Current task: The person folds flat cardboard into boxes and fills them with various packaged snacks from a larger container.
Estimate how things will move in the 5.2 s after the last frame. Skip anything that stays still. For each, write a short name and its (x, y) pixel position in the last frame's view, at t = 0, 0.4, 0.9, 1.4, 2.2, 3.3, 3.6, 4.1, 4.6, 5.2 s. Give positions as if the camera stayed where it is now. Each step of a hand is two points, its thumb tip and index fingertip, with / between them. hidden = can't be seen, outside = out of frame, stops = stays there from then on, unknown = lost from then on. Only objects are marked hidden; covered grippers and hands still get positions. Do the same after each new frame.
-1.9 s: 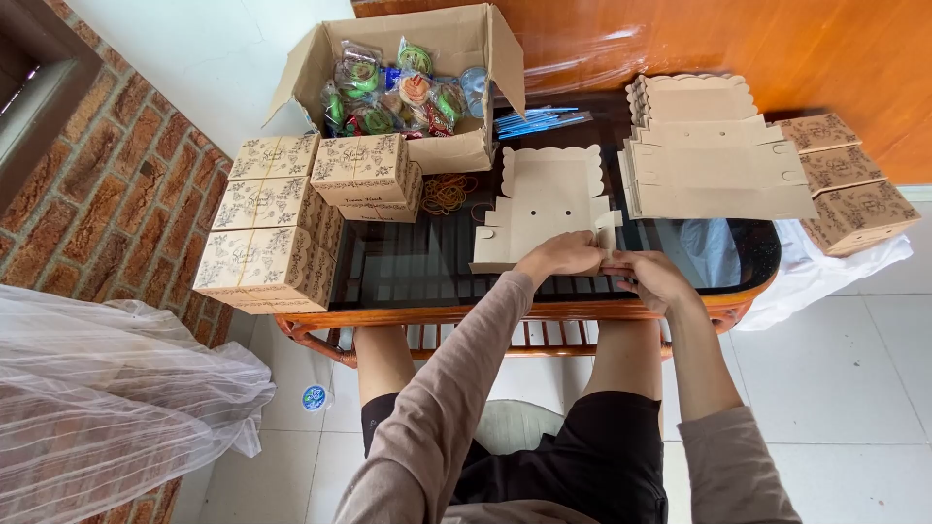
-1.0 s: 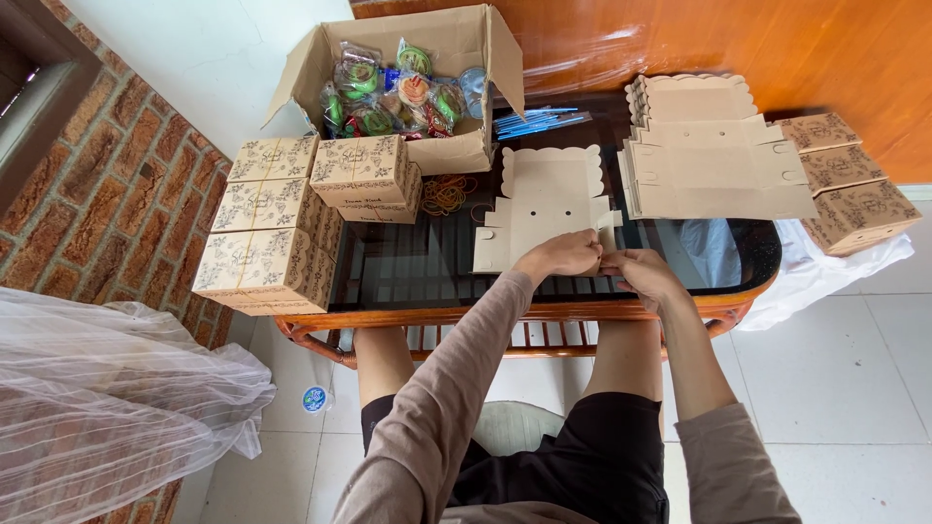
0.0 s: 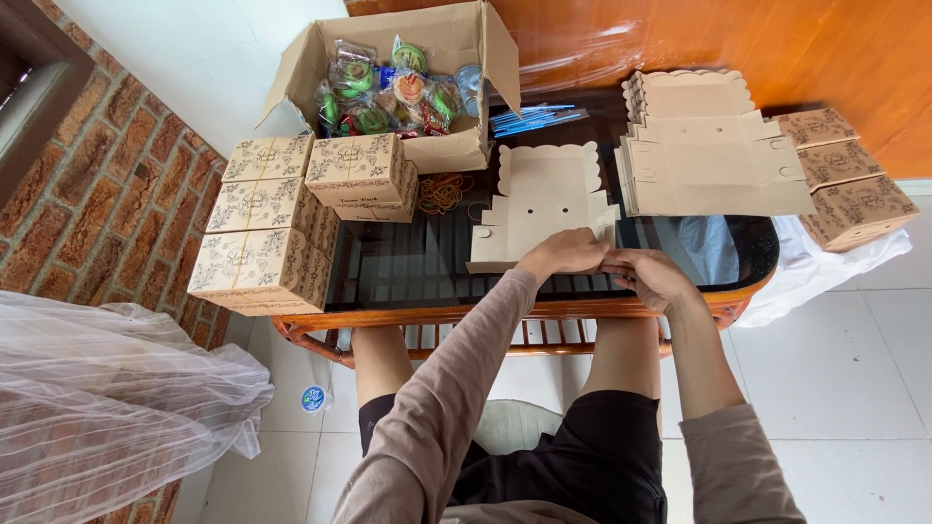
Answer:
left hand: (602, 252)/(593, 252) (591, 245)/(591, 263) (600, 251)/(595, 255) (595, 251)/(590, 268) (592, 260)/(588, 271) (568, 268)/(565, 262) (518, 280)/(509, 284) (521, 285)/(520, 282) (508, 267)/(507, 269) (508, 250)/(509, 266)
right hand: (608, 250)/(597, 255) (604, 250)/(599, 251) (603, 248)/(596, 255) (605, 254)/(598, 257) (598, 259)/(593, 262) (596, 274)/(609, 283) (610, 269)/(621, 274) (537, 287)/(551, 292) stops

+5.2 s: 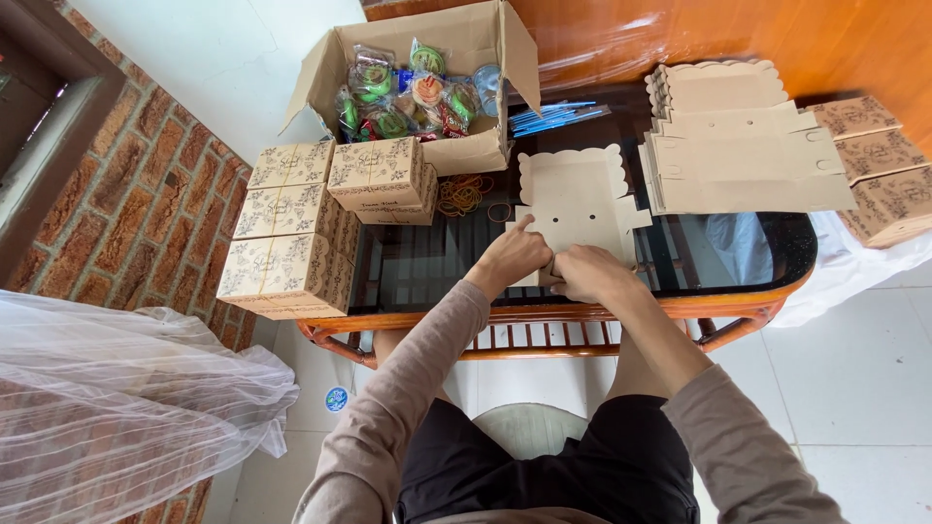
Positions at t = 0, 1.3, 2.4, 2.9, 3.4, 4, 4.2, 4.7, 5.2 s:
right hand: (554, 291)/(573, 290) (535, 254)/(560, 282) (534, 262)/(547, 264) (529, 250)/(545, 263) (522, 255)/(538, 264) (530, 259)/(540, 272) stops

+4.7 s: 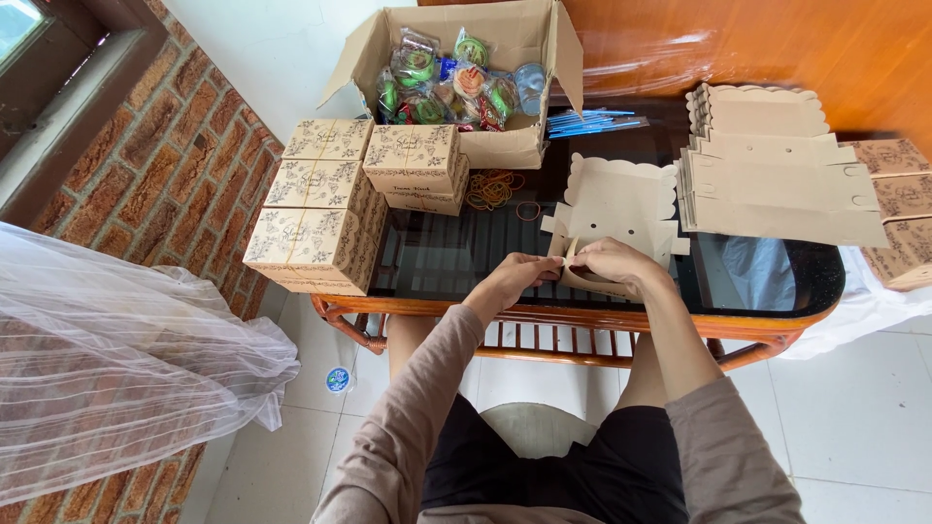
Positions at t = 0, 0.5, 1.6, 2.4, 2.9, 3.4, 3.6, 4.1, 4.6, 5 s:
left hand: (563, 259)/(562, 269) (565, 258)/(564, 269) (560, 255)/(562, 264) (560, 264)/(563, 265) (562, 271)/(564, 261) (559, 263)/(542, 239) (553, 252)/(538, 225) (555, 241)/(567, 226) (563, 220)/(568, 203) (564, 221)/(556, 199)
right hand: (572, 262)/(572, 270) (566, 261)/(569, 275) (569, 263)/(577, 275) (570, 260)/(571, 273) (571, 261)/(577, 263) (600, 267)/(596, 238) (601, 268)/(588, 232) (599, 262)/(582, 228) (592, 263)/(582, 231) (588, 233)/(567, 210)

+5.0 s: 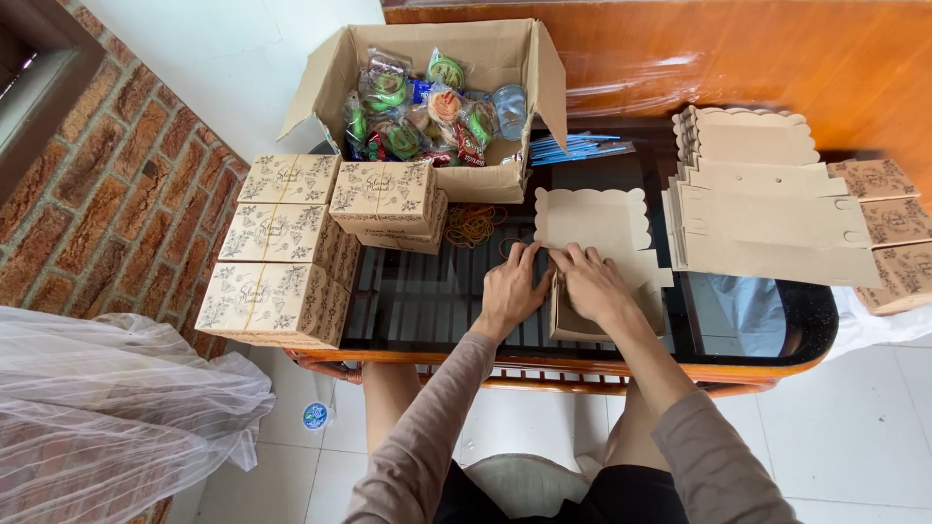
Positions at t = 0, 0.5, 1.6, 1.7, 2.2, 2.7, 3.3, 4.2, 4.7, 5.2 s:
left hand: (549, 270)/(540, 245) (538, 268)/(546, 250) (558, 270)/(564, 260) (558, 271)/(563, 261) (553, 254)/(563, 252) (612, 306)/(615, 294) (613, 308)/(613, 303) (616, 311)/(602, 300) (616, 325)/(612, 308) (623, 313)/(608, 304)
right hand: (575, 281)/(552, 255) (584, 293)/(557, 276) (695, 264)/(681, 265) (698, 261)/(680, 266) (666, 262)/(643, 277) (680, 304)/(659, 278) (670, 305)/(640, 263) (631, 244)/(659, 265) (631, 256)/(656, 264) (631, 258)/(638, 269)

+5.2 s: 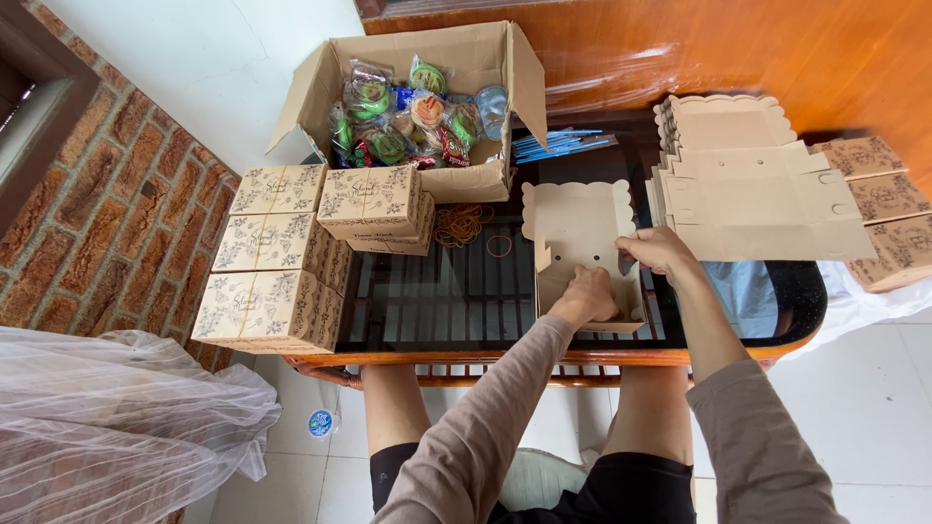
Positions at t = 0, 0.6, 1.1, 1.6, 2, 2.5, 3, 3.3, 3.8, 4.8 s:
left hand: (611, 299)/(597, 291) (617, 300)/(604, 301) (620, 280)/(601, 278) (639, 264)/(602, 272) (642, 264)/(615, 274) (641, 266)/(618, 274) (630, 265)/(621, 274) (635, 266)/(622, 274) (626, 268)/(623, 272) (627, 268)/(621, 270)
right hand: (614, 243)/(623, 254) (630, 254)/(638, 242) (633, 239)/(643, 254) (651, 264)/(642, 269) (643, 277)/(636, 278) (637, 275)/(631, 281) (640, 270)/(636, 281) (640, 274)/(638, 282) (635, 275)/(634, 280) (630, 276)/(634, 285)

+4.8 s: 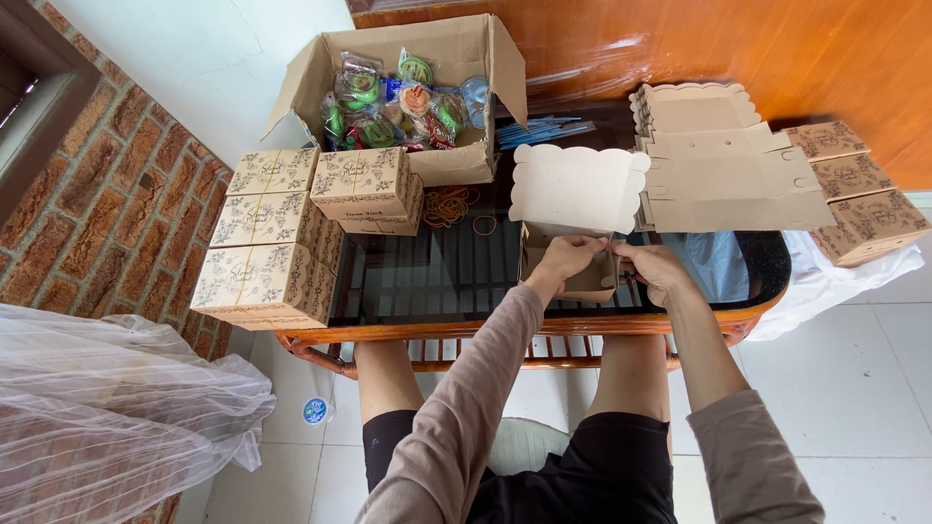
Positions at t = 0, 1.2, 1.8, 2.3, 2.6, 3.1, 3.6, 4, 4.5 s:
left hand: (607, 241)/(602, 244) (606, 243)/(600, 245) (608, 245)/(590, 250) (609, 248)/(601, 252) (607, 241)/(590, 250) (610, 245)/(599, 250) (508, 237)/(504, 236) (521, 241)/(520, 245) (516, 241)/(516, 239)
right hand: (607, 242)/(612, 253) (609, 240)/(610, 247) (608, 238)/(609, 246) (610, 244)/(608, 244) (609, 247)/(611, 247) (608, 235)/(614, 251) (613, 237)/(623, 235) (532, 231)/(537, 237) (520, 220)/(529, 235)

